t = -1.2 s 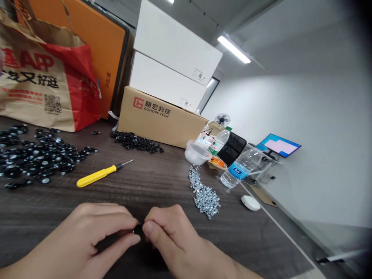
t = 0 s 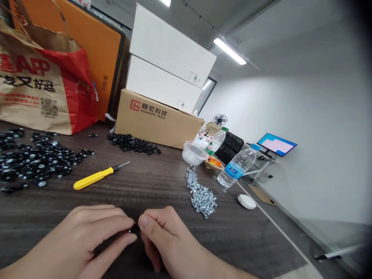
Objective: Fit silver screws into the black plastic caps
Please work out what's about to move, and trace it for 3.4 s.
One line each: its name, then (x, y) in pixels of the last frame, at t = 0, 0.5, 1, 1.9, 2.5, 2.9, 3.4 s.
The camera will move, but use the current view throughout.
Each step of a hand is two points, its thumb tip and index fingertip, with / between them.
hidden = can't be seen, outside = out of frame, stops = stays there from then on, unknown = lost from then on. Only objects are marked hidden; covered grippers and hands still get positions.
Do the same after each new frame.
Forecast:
black plastic cap: (135, 229) (135, 229) (135, 220) hidden hidden hidden hidden
right hand: (138, 217)/(149, 250) (141, 231)/(144, 237) (139, 215)/(144, 236) (137, 127)/(137, 132) (147, 151)/(151, 149) (149, 149)/(153, 148) (130, 209)/(118, 211)

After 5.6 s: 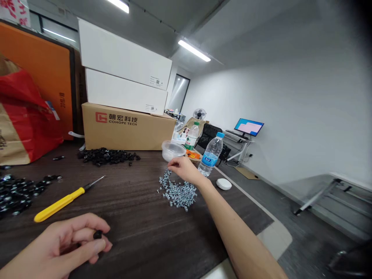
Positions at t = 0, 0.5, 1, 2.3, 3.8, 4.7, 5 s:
black plastic cap: hidden (101, 238) hidden (97, 228) (100, 236) (98, 246) (102, 227)
small silver screw: hidden (135, 195) hidden (108, 228) (103, 235) (100, 245) (107, 224)
right hand: (167, 167)/(168, 169) (135, 195)/(136, 198) (112, 254)/(110, 257) (108, 229)/(108, 229) (98, 251)/(102, 243) (93, 267)/(104, 247) (102, 232)/(108, 228)

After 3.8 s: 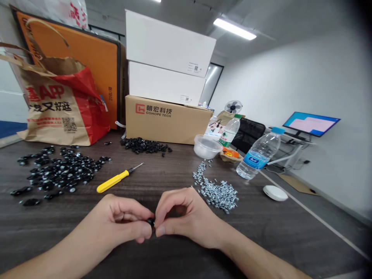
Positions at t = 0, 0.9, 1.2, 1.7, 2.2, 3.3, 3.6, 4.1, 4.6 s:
black plastic cap: (151, 223) (149, 233) (151, 214) (152, 216) (152, 215) (151, 219) stops
small silver screw: (154, 223) (152, 233) (155, 213) (157, 215) hidden hidden hidden hidden (157, 220)
left hand: (153, 229)/(154, 222) (153, 238)/(149, 259) (154, 222)/(156, 216) (153, 223)/(155, 216) (152, 220)/(157, 216) (150, 223)/(158, 220) (149, 227)/(155, 221) (151, 227)/(154, 222) (149, 226)/(153, 219)
right hand: (153, 239)/(154, 231) (150, 253)/(155, 236) (152, 220)/(156, 217) (156, 221)/(157, 224) (156, 219)/(163, 228) (154, 222)/(167, 233) (156, 221)/(166, 235) (155, 216)/(162, 235) (154, 223)/(163, 238)

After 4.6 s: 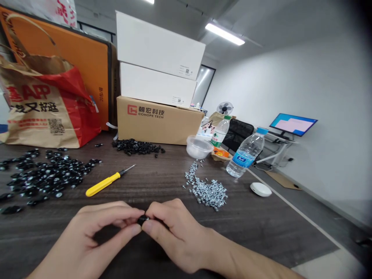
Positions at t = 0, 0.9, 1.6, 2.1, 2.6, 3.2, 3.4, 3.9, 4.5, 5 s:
small silver screw: (146, 219) (147, 218) (141, 220) (138, 222) (135, 225) hidden hidden hidden hidden hidden
small silver screw: hidden hidden hidden hidden hidden hidden (168, 188) (152, 211) (144, 219) (145, 215)
left hand: (139, 226)/(143, 219) (140, 220)/(145, 215) (138, 233)/(141, 230) (138, 223)/(143, 222) (139, 227)/(141, 226) (144, 219)/(149, 217) (144, 216)/(145, 211) (149, 222)/(146, 220) (148, 227)/(147, 226) (145, 223)/(144, 224)
right hand: (143, 223)/(153, 237) (143, 225)/(148, 229) (141, 219)/(157, 239) (208, 174)/(212, 174) (202, 174)/(208, 176) (191, 174)/(185, 176) (173, 187)/(167, 189) (153, 210)/(147, 212) (147, 221)/(140, 220) (143, 220)/(141, 217)

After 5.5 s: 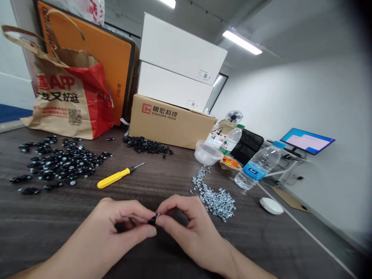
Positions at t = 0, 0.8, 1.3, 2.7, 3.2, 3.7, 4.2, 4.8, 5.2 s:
black plastic cap: (153, 221) (158, 231) (159, 239) (156, 227) (155, 223) (154, 231) (156, 219) (155, 215) (154, 217)
small silver screw: (158, 215) (162, 225) (163, 234) (159, 227) (159, 224) (157, 231) (159, 218) (158, 215) (158, 215)
left hand: (160, 225)/(158, 229) (161, 244)/(160, 239) (159, 250)/(162, 254) (158, 235)/(159, 229) (157, 233)/(160, 232) (158, 237)/(157, 246) (160, 220)/(160, 220) (158, 221)/(156, 216) (162, 225)/(158, 221)
right hand: (156, 219)/(155, 219) (158, 231)/(157, 228) (158, 243)/(155, 239) (157, 236)/(158, 235) (155, 233)/(158, 227) (153, 236)/(156, 233) (156, 221)/(156, 218) (159, 219)/(154, 217) (159, 221)/(153, 217)

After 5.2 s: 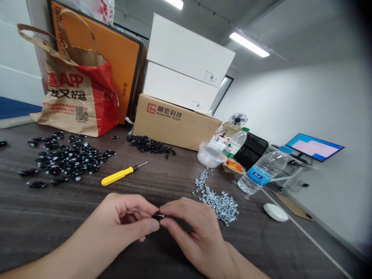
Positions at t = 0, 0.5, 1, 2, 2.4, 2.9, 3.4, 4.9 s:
left hand: (165, 226)/(161, 221) (162, 222)/(160, 223) (158, 220)/(162, 222) (156, 221)/(162, 223) (156, 219)/(161, 222) (158, 222)/(162, 224) (159, 219)/(163, 220) (157, 225)/(161, 225)
right hand: (162, 222)/(156, 217) (161, 219)/(155, 219) (161, 218)/(157, 220) (157, 225)/(163, 225) (157, 226)/(159, 222) (160, 220)/(162, 223) (161, 221)/(160, 219) (159, 226)/(160, 225)

